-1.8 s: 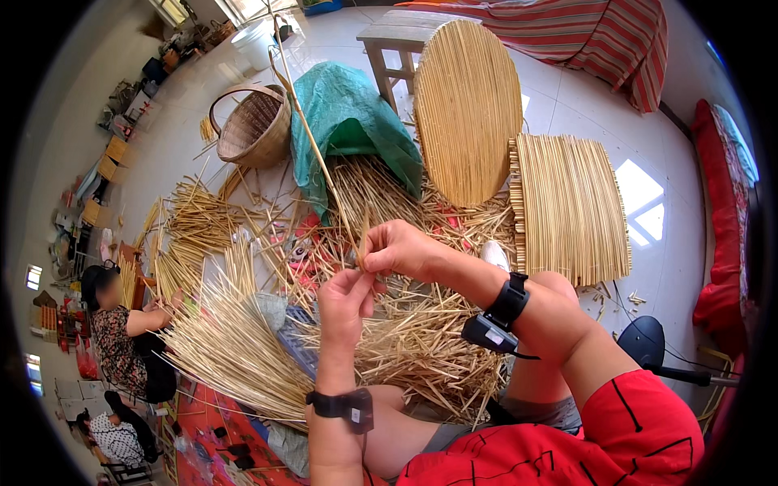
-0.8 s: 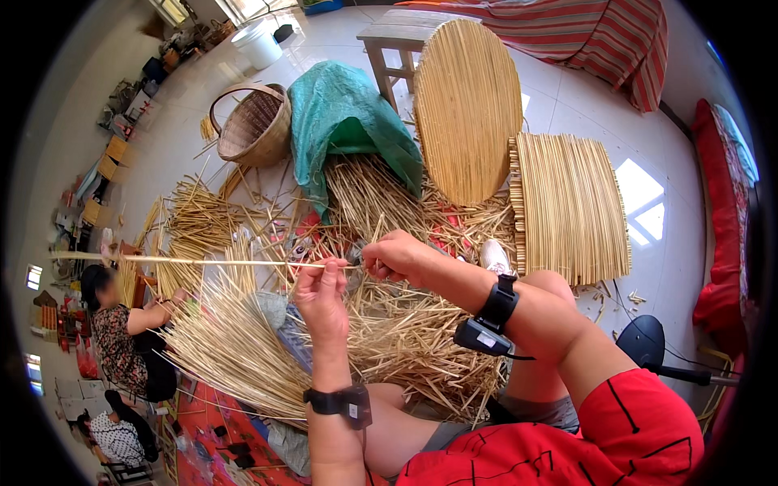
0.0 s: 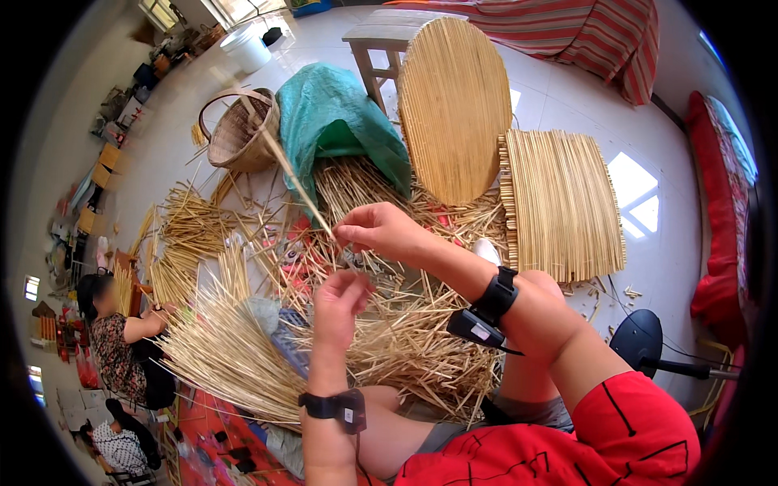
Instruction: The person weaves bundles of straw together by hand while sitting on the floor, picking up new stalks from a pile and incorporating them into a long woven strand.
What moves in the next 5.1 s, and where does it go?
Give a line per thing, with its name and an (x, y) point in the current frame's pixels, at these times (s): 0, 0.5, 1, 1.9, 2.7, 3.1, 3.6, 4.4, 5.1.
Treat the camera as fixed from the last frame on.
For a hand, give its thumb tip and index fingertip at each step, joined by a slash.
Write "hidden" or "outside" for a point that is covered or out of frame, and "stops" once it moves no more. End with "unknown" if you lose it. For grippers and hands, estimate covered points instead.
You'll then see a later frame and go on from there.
long straw stalk: (289, 173) (294, 170) (301, 162) (301, 166) (331, 162) (301, 187) (284, 179) (286, 184) (303, 180)
left hand: (360, 277)/(362, 278) (342, 268)/(347, 273) (345, 269)/(349, 279) (342, 271)/(350, 277) (347, 273)/(351, 272) (340, 272)/(350, 273) (340, 275)/(350, 276) (341, 269)/(350, 267) (346, 268)/(357, 273)
right hand: (341, 234)/(340, 237) (343, 261)/(342, 262) (347, 259)/(347, 259) (340, 260)/(342, 259) (343, 255)/(345, 254) (347, 255)/(349, 255) (372, 263)/(371, 263) (339, 256)/(340, 258) (348, 261)/(348, 258)

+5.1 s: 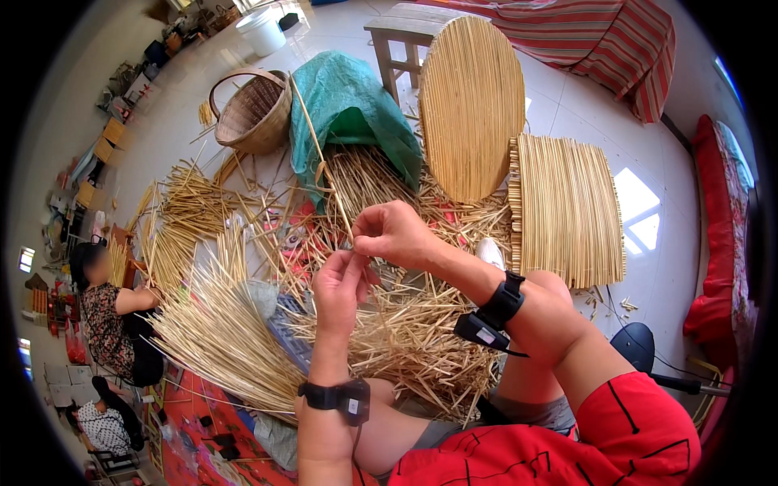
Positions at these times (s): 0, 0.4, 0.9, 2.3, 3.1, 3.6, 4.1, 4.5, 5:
long straw stalk: (321, 158) (313, 164) (344, 154) (340, 155) (329, 154) (322, 166) (309, 161) (334, 172) (335, 190)
right hand: (361, 245)/(360, 242) (357, 238)/(356, 238) (360, 228)/(361, 227) (361, 229)/(360, 232) (357, 242)/(357, 241) (358, 242)/(361, 243) (376, 243)/(379, 243) (360, 221)/(358, 227) (361, 231)/(359, 229)

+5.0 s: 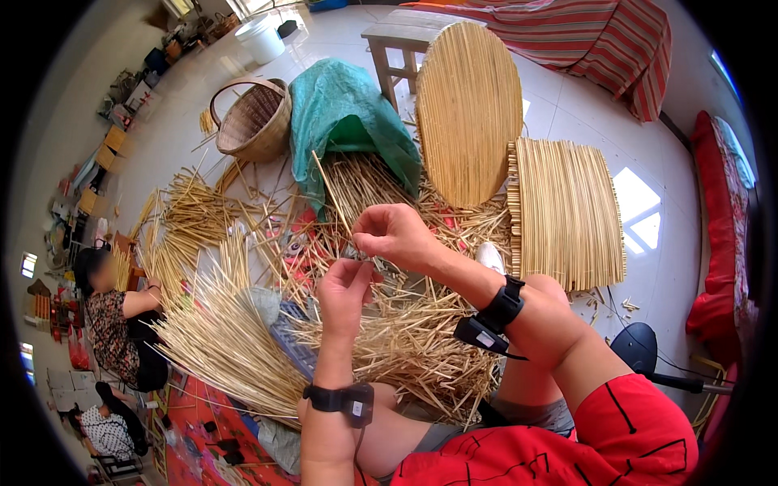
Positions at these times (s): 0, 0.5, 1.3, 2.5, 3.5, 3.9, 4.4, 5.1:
long straw stalk: (333, 199) (334, 205) (339, 203) (327, 210) (319, 224) (318, 231) (299, 263) (354, 190)
left hand: (368, 264)/(368, 269) (366, 261)/(371, 263) (358, 261)/(367, 265) (354, 261)/(365, 270) (345, 257)/(346, 260) (346, 258)/(347, 260) (298, 262)/(301, 266) (385, 270)/(389, 260)
right hand: (359, 239)/(358, 237) (360, 249)/(360, 244) (359, 253)/(356, 251) (358, 258)/(359, 258) (355, 264)/(362, 261) (352, 260)/(365, 259) (384, 269)/(392, 266) (359, 217)/(354, 226)

